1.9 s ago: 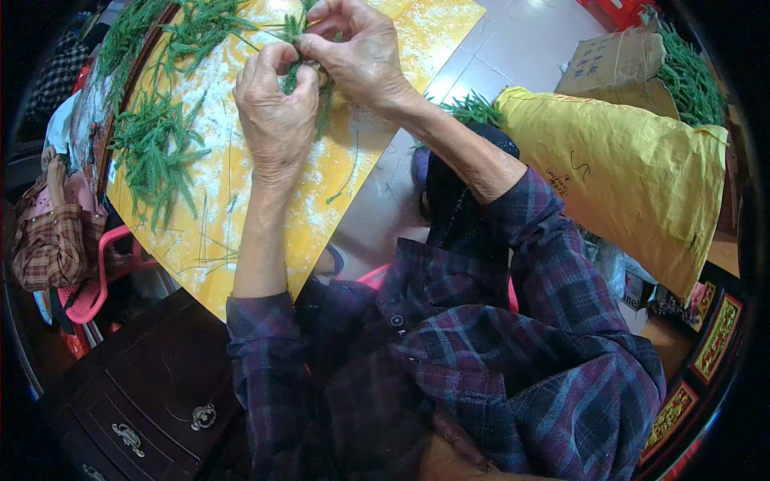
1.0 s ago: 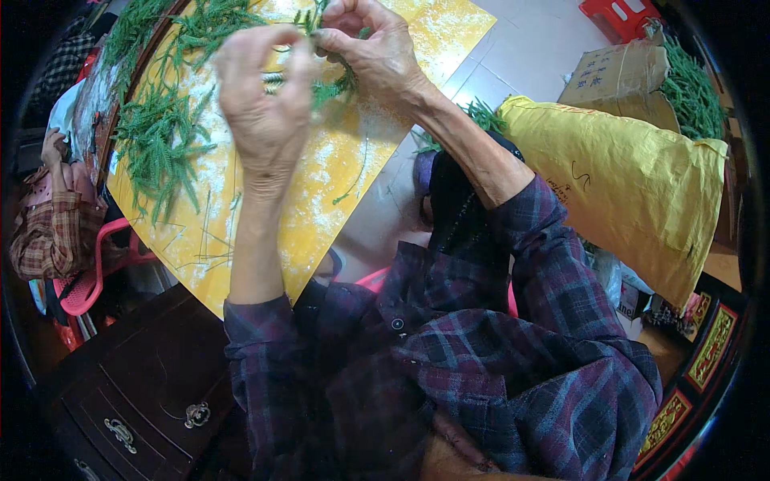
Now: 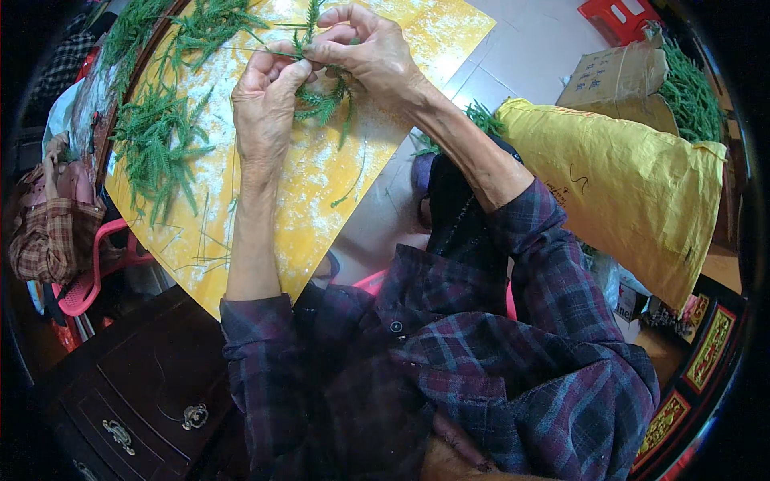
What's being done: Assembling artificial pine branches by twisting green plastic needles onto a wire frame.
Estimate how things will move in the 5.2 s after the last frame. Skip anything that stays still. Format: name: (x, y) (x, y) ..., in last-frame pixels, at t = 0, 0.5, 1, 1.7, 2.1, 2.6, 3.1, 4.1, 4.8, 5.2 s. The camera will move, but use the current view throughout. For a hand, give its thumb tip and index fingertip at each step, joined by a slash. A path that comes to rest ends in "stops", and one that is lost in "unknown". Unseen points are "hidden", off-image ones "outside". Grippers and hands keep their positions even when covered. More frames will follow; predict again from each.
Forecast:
small green artificial pine wreath with wire: (320, 77) (320, 81) (316, 82) (306, 84) (306, 85) (306, 81) (315, 88) (317, 95) (308, 100) (308, 102)
left hand: (304, 61)/(301, 47) (303, 66)/(298, 52) (299, 64)/(296, 50) (295, 66)/(294, 55) (297, 63)/(295, 55) (295, 58)/(293, 51) (301, 64)/(302, 57) (300, 74)/(305, 68) (292, 78)/(298, 65) (292, 79)/(300, 71)
right hand: (308, 52)/(316, 33) (310, 55)/(308, 44) (310, 50)/(312, 38) (308, 71)/(301, 53) (307, 69)/(310, 55) (310, 59)/(306, 45) (320, 59)/(314, 52) (323, 73)/(307, 53) (307, 72)/(302, 62) (318, 94)/(309, 84)

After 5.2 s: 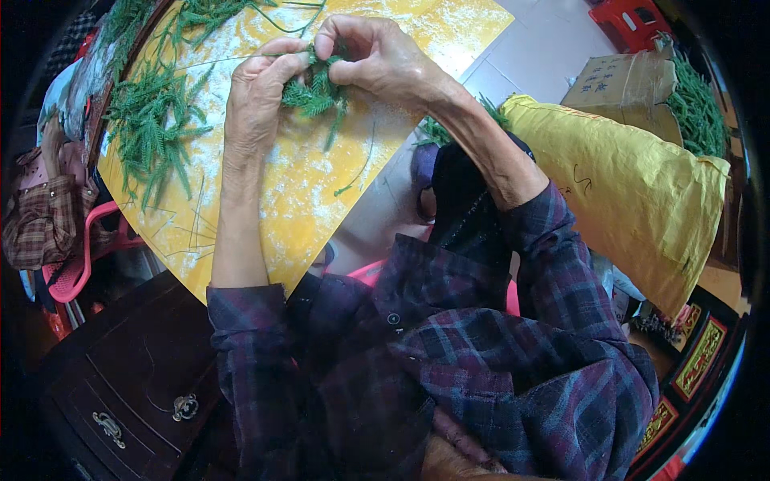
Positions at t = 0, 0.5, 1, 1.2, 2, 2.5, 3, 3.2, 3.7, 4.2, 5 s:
small green artificial pine wreath with wire: (314, 83) (302, 89) (311, 82) (311, 77) (333, 57) (349, 62) (322, 63) (319, 65) (325, 68) (323, 67) (335, 72)
left hand: (298, 58)/(307, 50) (287, 57)/(300, 47) (290, 53)/(304, 46) (292, 50)/(303, 44) (305, 46)/(315, 39) (327, 47)/(336, 34) (294, 45)/(305, 40) (294, 51)/(305, 45) (299, 54)/(309, 49) (297, 55)/(308, 45) (312, 59)/(319, 54)
right hand: (326, 75)/(318, 63) (320, 79)/(302, 68) (324, 72)/(309, 56) (323, 62)/(313, 46) (328, 32)/(327, 27) (331, 28)/(338, 34) (337, 27)/(330, 39) (330, 37)/(328, 44) (336, 20)/(336, 24) (327, 38)/(330, 39) (331, 35)/(333, 47)

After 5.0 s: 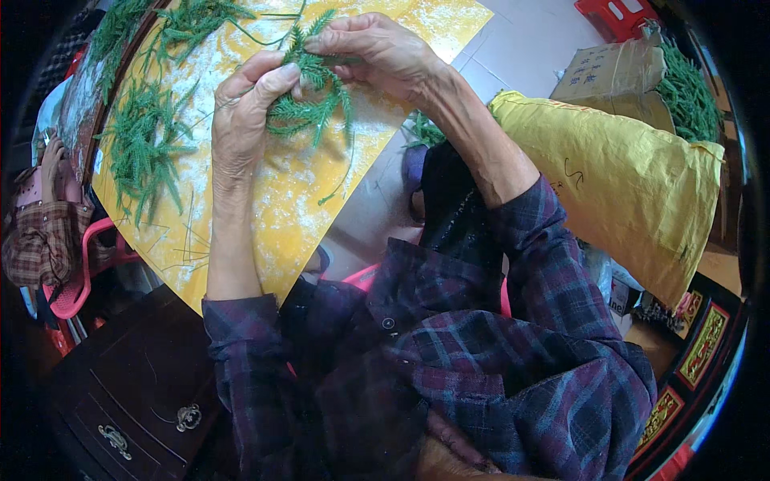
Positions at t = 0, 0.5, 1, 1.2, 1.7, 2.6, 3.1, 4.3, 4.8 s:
small green artificial pine wreath with wire: (313, 82) (301, 75) (305, 77) (303, 76) (300, 86) (297, 83) (302, 82) (312, 87) (307, 82)
left hand: (289, 70)/(297, 65) (280, 62)/(287, 57) (283, 63)/(289, 56) (280, 60)/(286, 54) (284, 63)/(290, 58) (274, 65)/(283, 59) (284, 62)/(290, 57) (296, 74)/(302, 63) (283, 73)/(293, 66)

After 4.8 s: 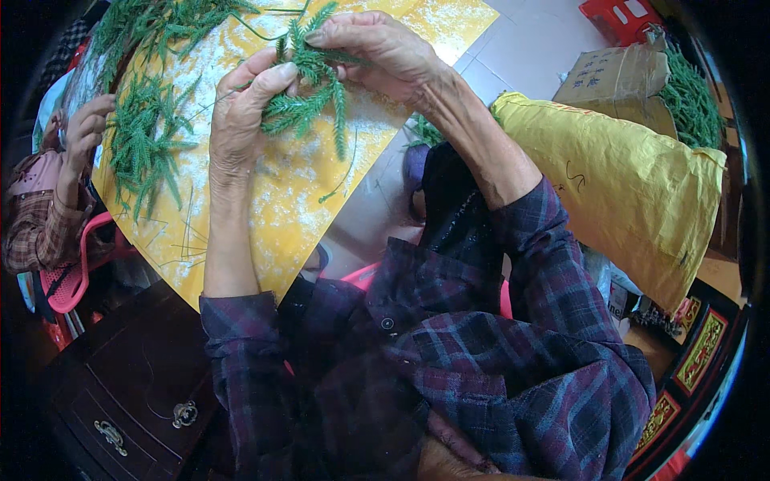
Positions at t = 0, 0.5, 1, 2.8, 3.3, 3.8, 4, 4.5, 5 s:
left hand: (286, 69)/(296, 61) (282, 60)/(290, 54) (300, 62)/(307, 55) (290, 62)/(298, 50) stops
right hand: (311, 38)/(312, 52) (307, 39)/(318, 40) (312, 41)/(320, 52) (313, 64)/(304, 40) (311, 60)/(307, 39) (316, 64)/(301, 39) (315, 56)/(306, 32) (311, 54)/(303, 32) (314, 64)/(310, 44)

